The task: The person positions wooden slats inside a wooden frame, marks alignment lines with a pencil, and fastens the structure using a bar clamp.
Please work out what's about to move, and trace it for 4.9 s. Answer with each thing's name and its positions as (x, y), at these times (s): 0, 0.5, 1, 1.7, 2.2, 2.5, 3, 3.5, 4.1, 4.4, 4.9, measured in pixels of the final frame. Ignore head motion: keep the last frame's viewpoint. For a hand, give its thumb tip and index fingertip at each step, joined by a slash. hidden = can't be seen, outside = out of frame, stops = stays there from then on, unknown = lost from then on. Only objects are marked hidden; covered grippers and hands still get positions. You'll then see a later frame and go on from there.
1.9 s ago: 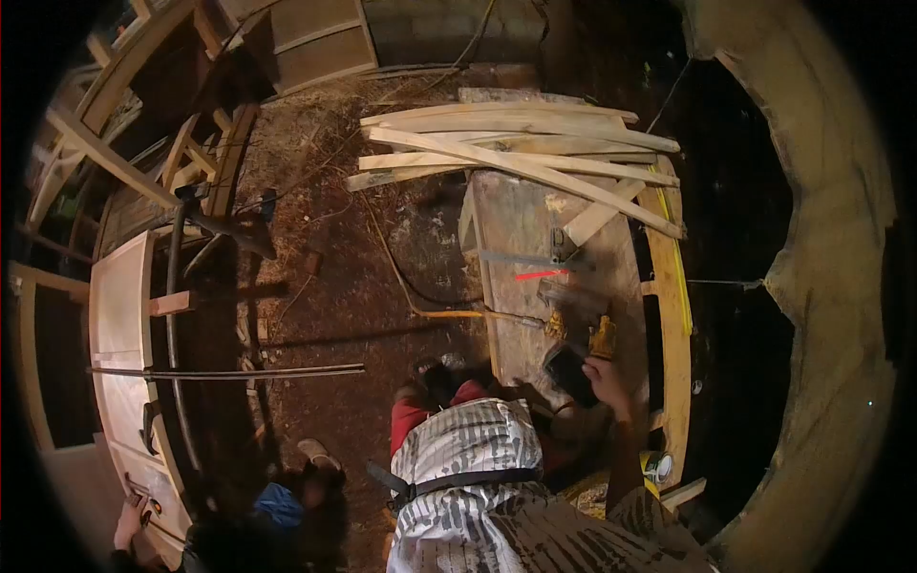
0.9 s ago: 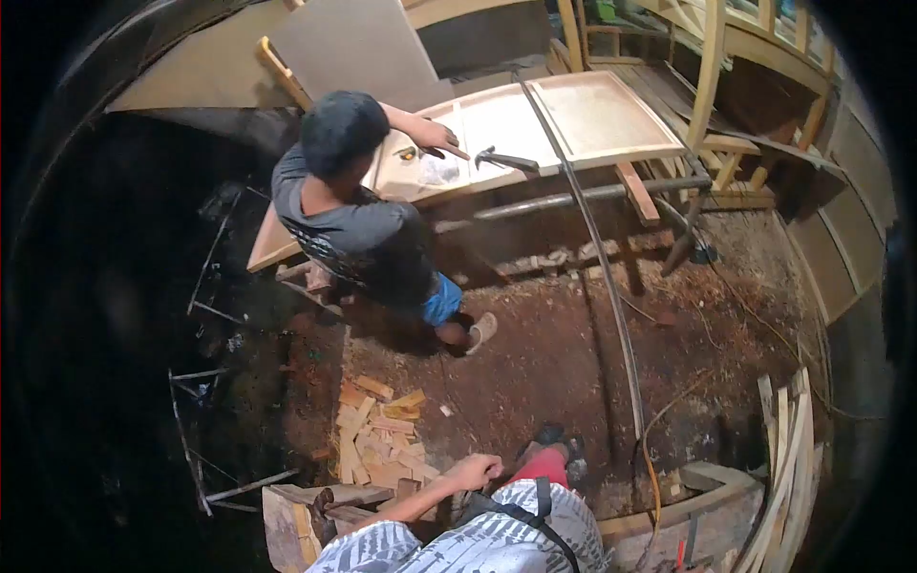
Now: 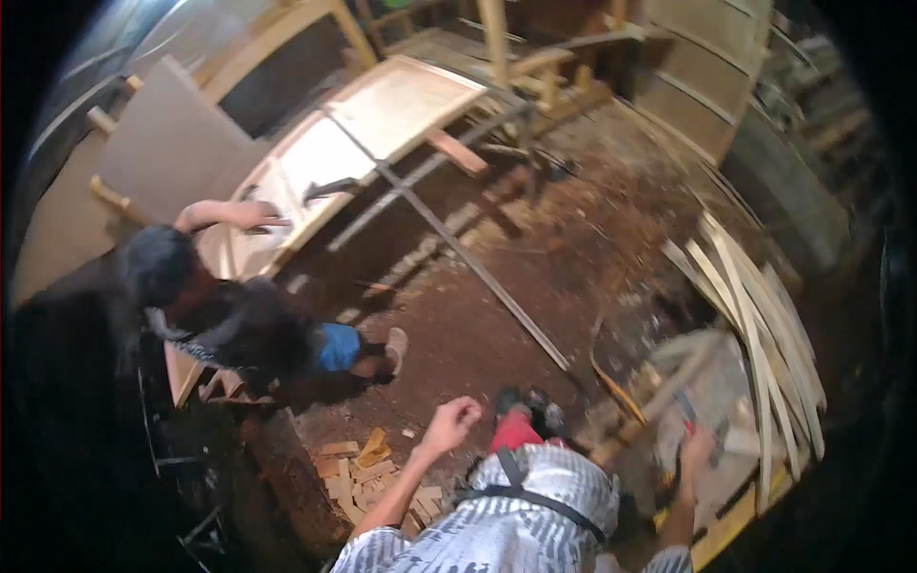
red carpenter pencil: (689, 428) (490, 324) (338, 268) (233, 286) stops
claw hammer with shiny head and dark handle: (328, 189) (328, 189) (328, 189) (328, 189) (307, 183) (302, 162) stops
long metal bar clamp: (447, 238) (447, 238) (447, 238) (447, 238) (447, 238) (447, 238) (400, 164) (367, 176) (326, 185) (325, 197) (330, 215)
left hand: (476, 412)/(476, 412) (466, 347)/(448, 314) (309, 269)/(316, 273) (284, 233)/(281, 234) (300, 225)/(297, 232) (289, 209)/(287, 213) (336, 117)/(342, 125) (321, 125)/(320, 128) (292, 151)/(291, 154) (292, 162)/(292, 165) (293, 169)/(296, 173)
right hand: (691, 433)/(696, 427) (480, 318)/(480, 308) (349, 243)/(352, 240) (317, 182)/(316, 173) (319, 191)/(321, 182) (330, 164)/(337, 149) (386, 196)/(401, 198) (376, 221)/(392, 220) (340, 209)/(353, 210) (336, 220)/(349, 224) (323, 231)/(333, 237)

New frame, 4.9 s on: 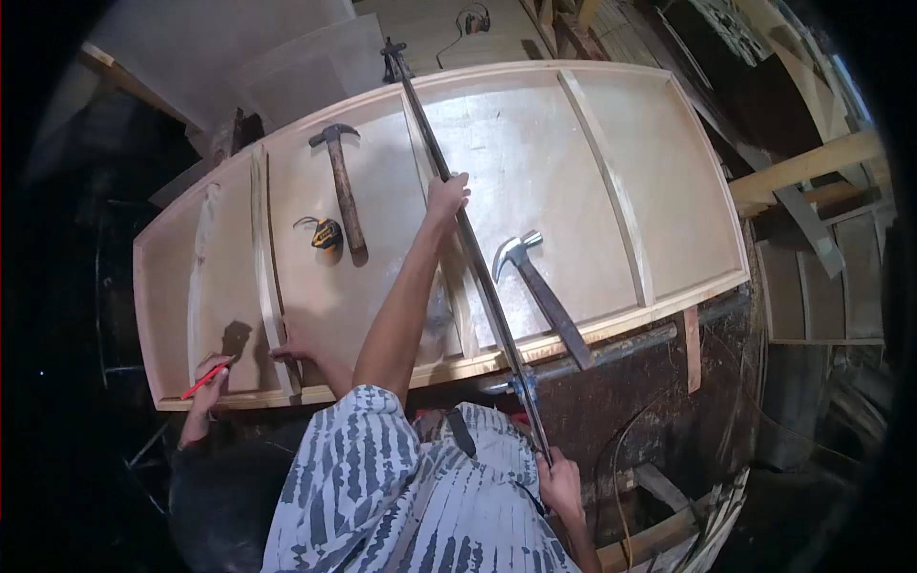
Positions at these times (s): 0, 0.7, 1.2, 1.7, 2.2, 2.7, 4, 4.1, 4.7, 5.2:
long metal bar clamp: (477, 265) (477, 260) (471, 255) (487, 296) (494, 263) (477, 250) (530, 232) stops
clear plastic bag of nails: (427, 308) (423, 281) (380, 284) (380, 308) stops
pale wooden slat with a small knot: (446, 236) (446, 236) (446, 236) (446, 236) (446, 236) (446, 236) (453, 200) (450, 200) (456, 213) (454, 212)
left hand: (463, 174)/(463, 181) (446, 270)/(434, 257) (400, 286)/(394, 262) (469, 239)/(465, 214) (443, 147)/(424, 149) (443, 166)/(423, 161) (440, 190)/(428, 184) (438, 193)/(427, 187) (453, 212)/(439, 191) (445, 211)/(433, 190)
right hand: (539, 457)/(546, 461) (523, 424)/(530, 429) (507, 415)/(514, 418) (523, 418)/(529, 420) (521, 409)/(527, 399) (516, 406)/(520, 394) (479, 317)/(496, 299) (478, 317)/(495, 300) (490, 331)/(505, 312) (487, 330)/(502, 316)

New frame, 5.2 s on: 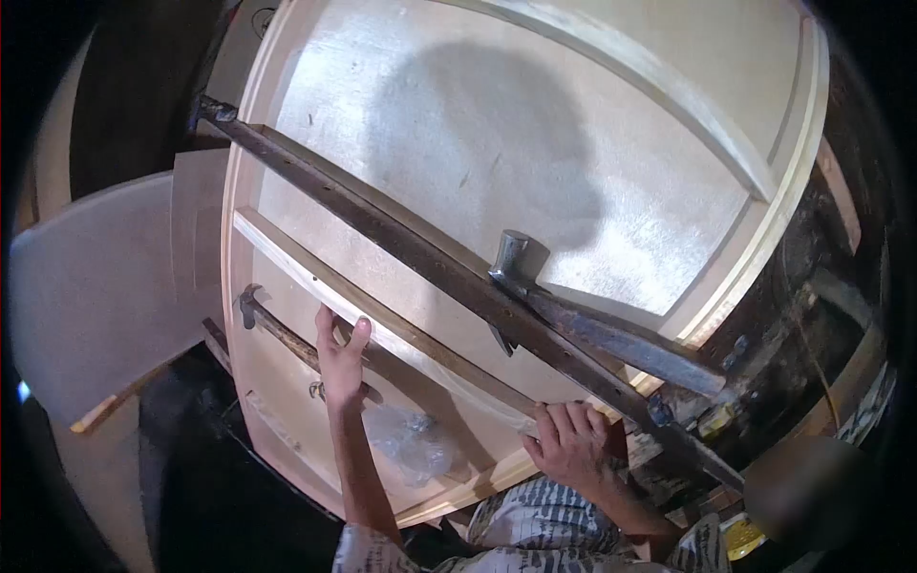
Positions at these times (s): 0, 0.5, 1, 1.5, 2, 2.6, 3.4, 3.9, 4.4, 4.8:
pale wooden slat with a small knot: (370, 324) (364, 334) (369, 314) (375, 310) (366, 309) (376, 296) (350, 275) (354, 300) (363, 289) (367, 285)
left hand: (364, 321)/(338, 295) (348, 320)/(339, 304) (381, 335)/(352, 310) (468, 404)/(414, 378) (467, 407)/(415, 373) (470, 400)/(411, 371) (454, 370)/(403, 344) (514, 442)/(465, 400) (496, 435)/(441, 395) (515, 417)/(462, 383)
right hand: (526, 438)/(539, 407) (493, 475)/(507, 435) (508, 443)/(510, 415) (503, 425)/(501, 400) (497, 427)/(507, 414) (516, 410)/(524, 388) (274, 260)/(254, 222) (273, 269)/(254, 229) (327, 287)/(352, 262) (328, 295)/(348, 277)

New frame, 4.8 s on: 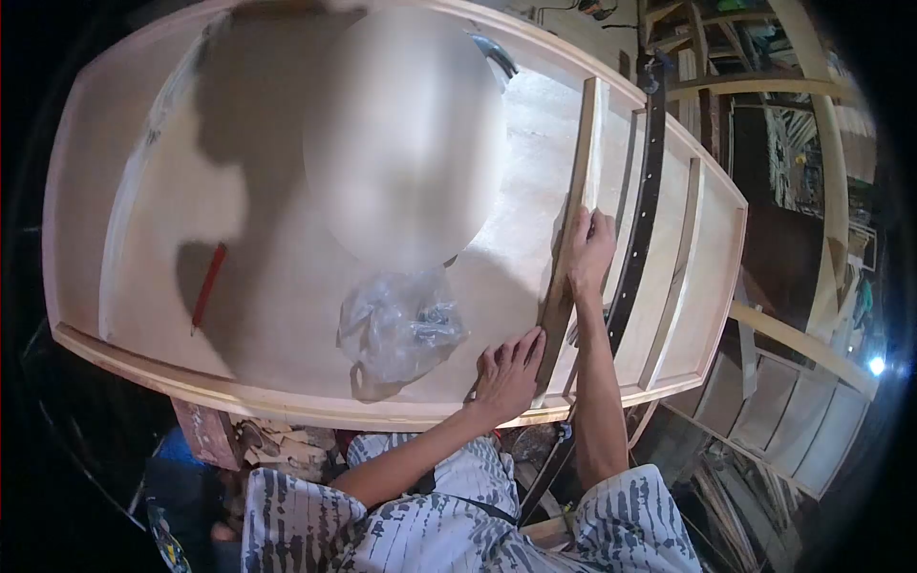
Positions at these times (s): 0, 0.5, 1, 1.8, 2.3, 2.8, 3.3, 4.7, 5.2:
long metal bar clamp: (632, 279) (632, 279) (632, 279) (632, 279) (632, 279) (632, 279) (631, 284) (593, 337) (593, 337)
pale wooden slat with a small knot: (576, 232) (570, 238) (572, 216) (580, 245) (571, 247) (571, 233) (577, 238) (571, 204) (564, 273)
left hand: (531, 382)/(538, 335) (522, 405)/(530, 361) (527, 386)/(515, 335) (548, 382)/(532, 339) (527, 387)/(530, 354) (534, 387)/(534, 349) (554, 342)/(547, 301) (590, 128)/(579, 67) (575, 270)/(561, 220)
right hand: (584, 210)/(585, 220) (565, 217)/(582, 213) (568, 212)/(580, 195) (574, 234)/(600, 227) (566, 231)/(594, 223) (579, 170)/(606, 155) (624, 286)/(656, 265) (539, 333)/(572, 291) (553, 405)/(559, 381)

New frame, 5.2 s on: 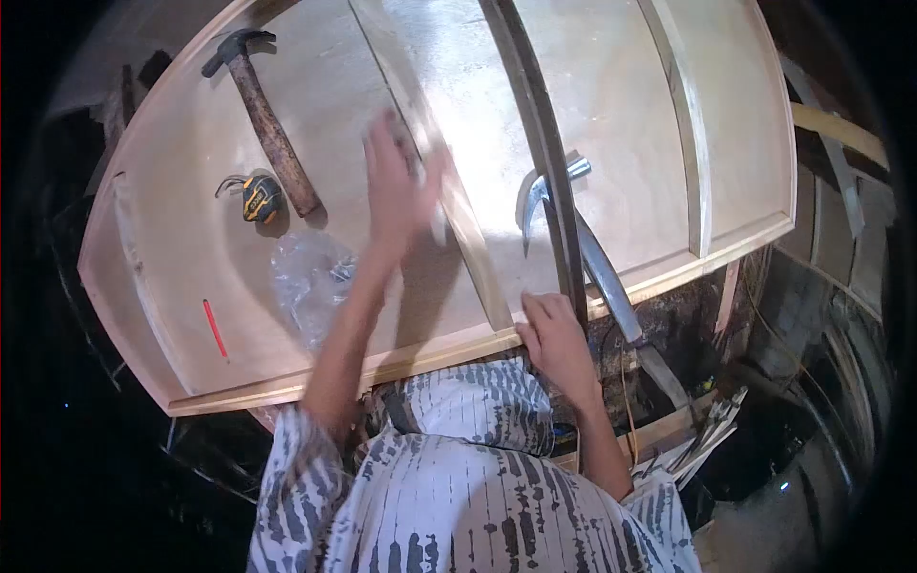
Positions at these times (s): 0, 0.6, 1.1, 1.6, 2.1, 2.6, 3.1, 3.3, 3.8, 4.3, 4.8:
pale wooden slat with a small knot: (437, 165) (460, 220) (459, 217) (418, 158) (417, 138) (450, 208) (438, 177) (421, 154) (399, 119) stops
left hand: (446, 153)/(395, 112) (490, 329)/(482, 310) (487, 323)/(481, 312) (431, 170)/(365, 139) (419, 89)/(349, 49) (496, 313)/(526, 278) (483, 322)/(502, 311) (464, 210)/(465, 178) (358, 4)/outside outside (367, 0)/outside
right hand: (519, 320)/(520, 287) (510, 327)/(509, 312) (501, 328)/(506, 313) (483, 322)/(509, 307) (478, 316)/(504, 307) (515, 335)/(517, 322) (506, 332)/(512, 325) (483, 333)/(511, 298) (474, 316)/(493, 282) stops

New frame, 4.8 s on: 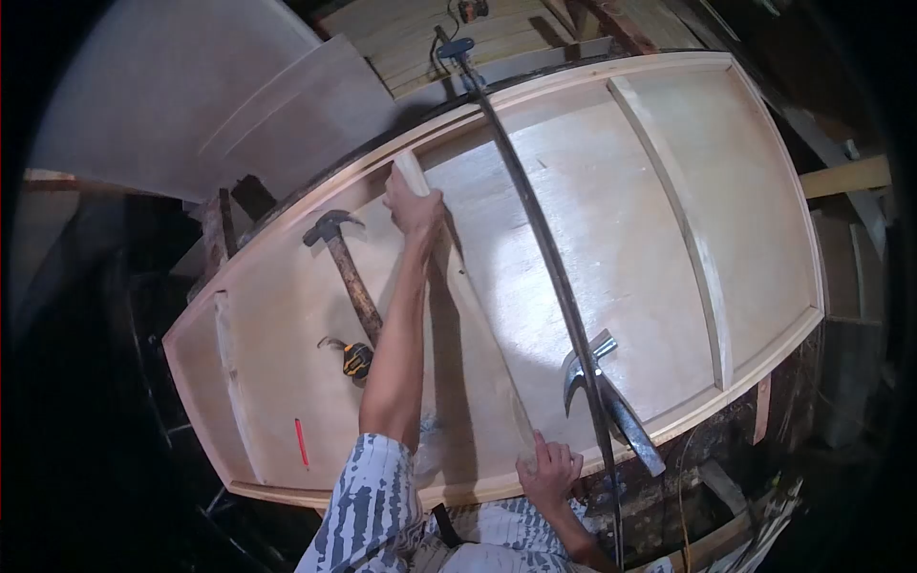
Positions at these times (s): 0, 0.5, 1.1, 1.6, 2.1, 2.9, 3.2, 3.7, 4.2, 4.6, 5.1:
long metal bar clamp: (569, 308) (569, 308) (569, 308) (569, 308) (578, 343) (531, 404) (528, 410) (515, 409) (527, 415) stops
pale wooden slat with a small knot: (466, 294) (472, 295) (495, 349) (486, 330) (488, 311) stops
left hand: (434, 194)/(397, 162) (439, 192)/(400, 160) (530, 458)/(549, 451) (523, 466)/(542, 456) (565, 238)/(519, 223) (484, 252)/(472, 249) (474, 254)/(458, 256) (491, 325)/(485, 289) (536, 452)/(551, 448) stops
right hand: (522, 460)/(537, 433) (522, 461)/(539, 434) (553, 476)/(555, 467) (553, 472)/(554, 465) (598, 522)/(610, 511) (568, 536)/(577, 529) (566, 534)/(573, 530) (558, 529)/(565, 523) stops

